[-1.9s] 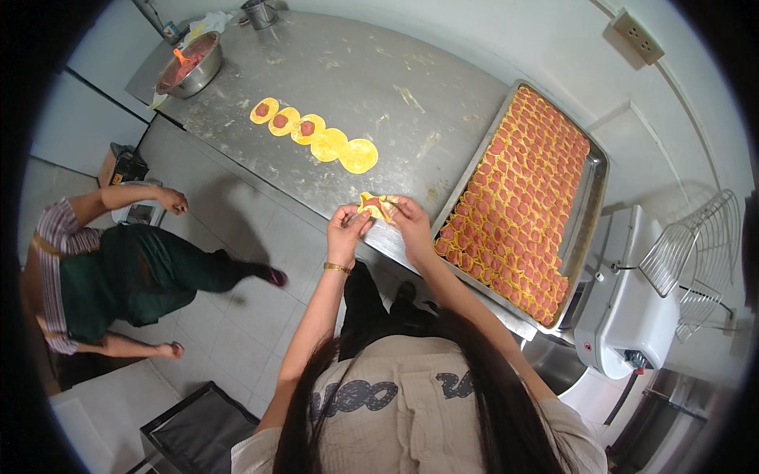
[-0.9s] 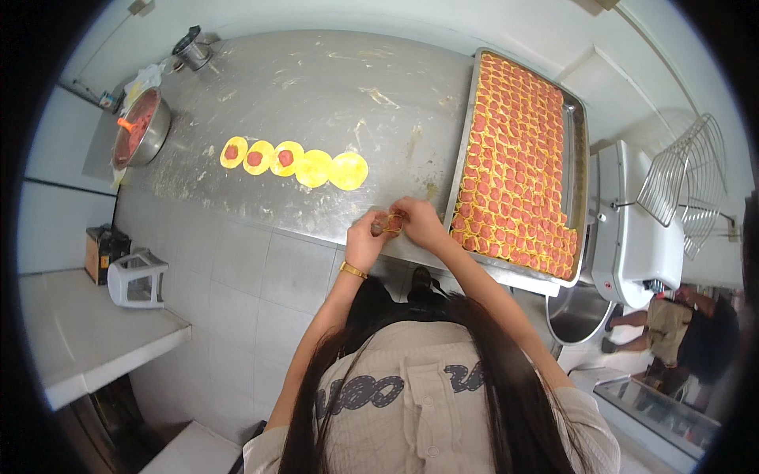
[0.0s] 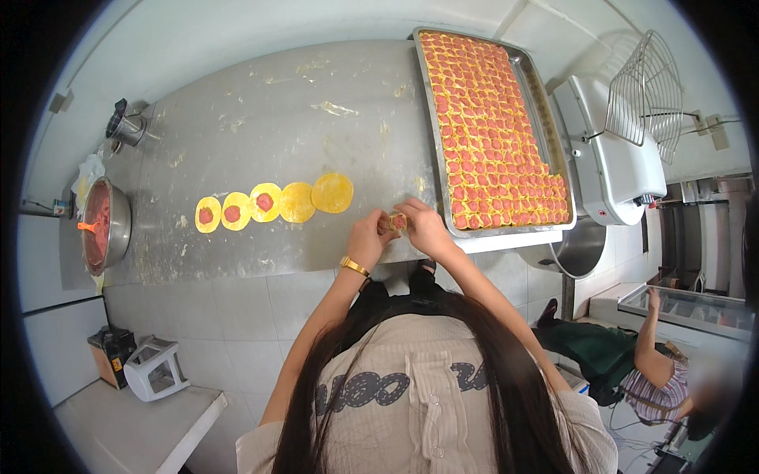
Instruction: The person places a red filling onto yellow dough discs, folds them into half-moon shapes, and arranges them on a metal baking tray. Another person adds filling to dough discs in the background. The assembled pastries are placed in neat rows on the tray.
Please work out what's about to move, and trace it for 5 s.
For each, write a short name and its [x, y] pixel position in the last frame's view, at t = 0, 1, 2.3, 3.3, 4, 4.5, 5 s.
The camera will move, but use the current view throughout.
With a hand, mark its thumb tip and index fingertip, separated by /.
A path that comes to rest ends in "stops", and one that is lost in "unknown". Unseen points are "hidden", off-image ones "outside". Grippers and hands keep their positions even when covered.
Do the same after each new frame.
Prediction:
yellow dough wrapper with red filling: [397, 222] [392, 224] [545, 181] [529, 155] stops
yellow dough wrapper with red filling: [208, 214] [208, 214] [194, 226] [281, 255] [307, 254] [315, 249] [322, 244]
left hand: [397, 233]/[387, 219] [392, 232]/[383, 221] [184, 231]/[188, 225] [260, 272]/[266, 256] [283, 270]/[290, 255] unknown
right hand: [406, 221]/[399, 211] [404, 229]/[393, 212] [540, 185]/[547, 173] [532, 161]/[526, 152] [535, 164]/[526, 152] [533, 165]/[524, 153] [539, 165]/[528, 152]

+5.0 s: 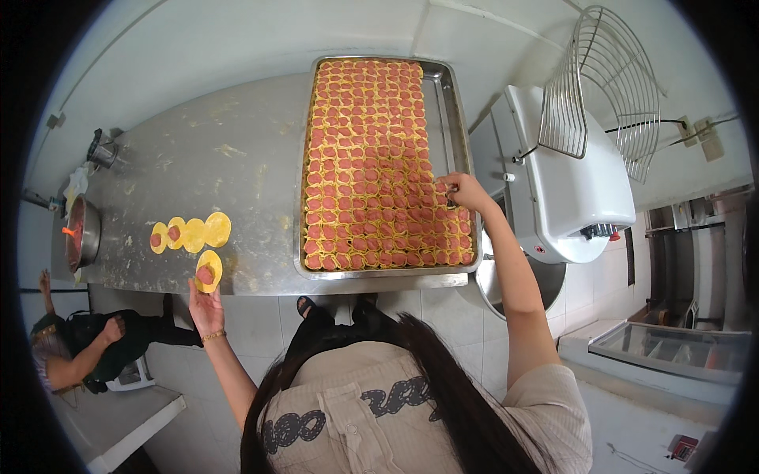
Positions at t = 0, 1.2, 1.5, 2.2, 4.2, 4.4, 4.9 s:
yellow dough wrapper with red filling: [208, 273] [244, 253] [252, 256] [237, 249] [250, 276] [253, 271] [253, 269]
left hand: [189, 282]/[200, 271] [238, 250]/[249, 242] [250, 257]/[258, 250] [249, 251]/[246, 249] [275, 280]/[267, 268] [273, 276]/[264, 266] [273, 272]/[265, 264]
right hand: [451, 195]/[438, 181] [263, 234]/[262, 236] [273, 241]/[272, 239] [260, 246]/[259, 240] [279, 274]/[271, 265] [282, 270]/[274, 263] [282, 265]/[269, 255]

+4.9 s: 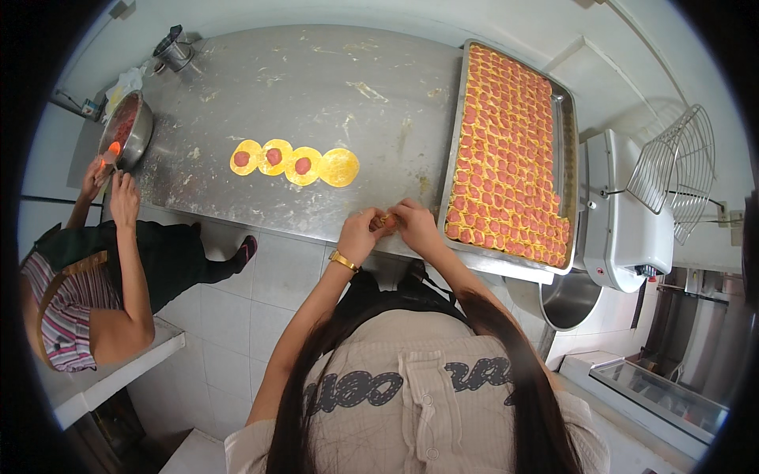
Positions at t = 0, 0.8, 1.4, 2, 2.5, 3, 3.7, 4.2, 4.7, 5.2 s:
yellow dough wrapper with red filling: [387, 222] [391, 217] [390, 215] [386, 217] [473, 189] [549, 179] [545, 188] [546, 188] [546, 188] hidden
yellow dough wrapper with red filling: [245, 158] [245, 158] [245, 158] [245, 158] [242, 157] [233, 201] [277, 211] [300, 206] [313, 200] [354, 191]
left hand: [389, 229]/[381, 218] [384, 225]/[380, 213] [384, 223]/[381, 212] [281, 195]/[275, 191] [233, 167]/[228, 172] [215, 207]/[221, 198] [253, 221]/[259, 206] [271, 214]/[279, 202] [284, 207]/[292, 195] [322, 193]/[332, 181]
right hand: [401, 224]/[391, 210] [402, 218]/[393, 207] [400, 217]/[391, 210] [394, 223]/[383, 214] [474, 200]/[477, 183] [550, 183]/[549, 173] [545, 193]/[543, 187] [551, 190]/[542, 181] [546, 196]/[545, 182] [553, 183]/[559, 173]

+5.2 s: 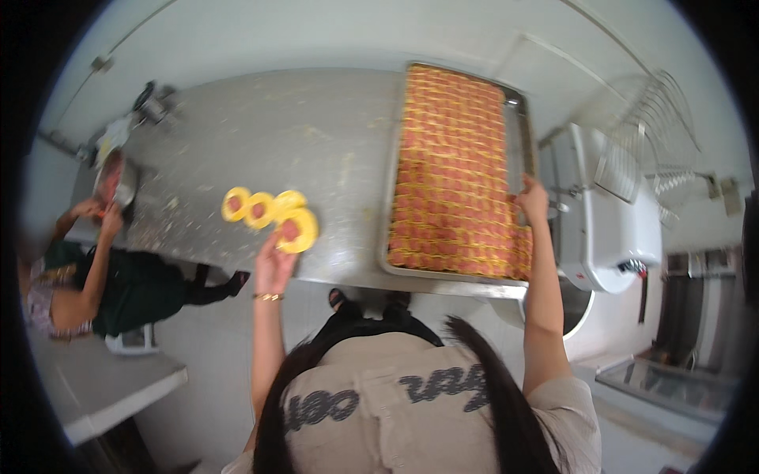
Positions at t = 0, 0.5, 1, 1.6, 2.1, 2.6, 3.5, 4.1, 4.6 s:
yellow dough wrapper with red filling: [295, 230] [318, 242] [320, 240] [321, 243] [329, 255] [334, 254] stops
left hand: [274, 233]/[284, 222] [304, 241]/[311, 236] [317, 245]/[316, 237] [320, 252]/[316, 246] [335, 262]/[326, 250] [343, 264]/[336, 254] [344, 262]/[334, 253] stops
right hand: [514, 192]/[520, 181] [333, 233]/[331, 232] [333, 239]/[332, 234] [341, 246]/[337, 234] [345, 251]/[338, 244] [350, 255]/[342, 245] stops

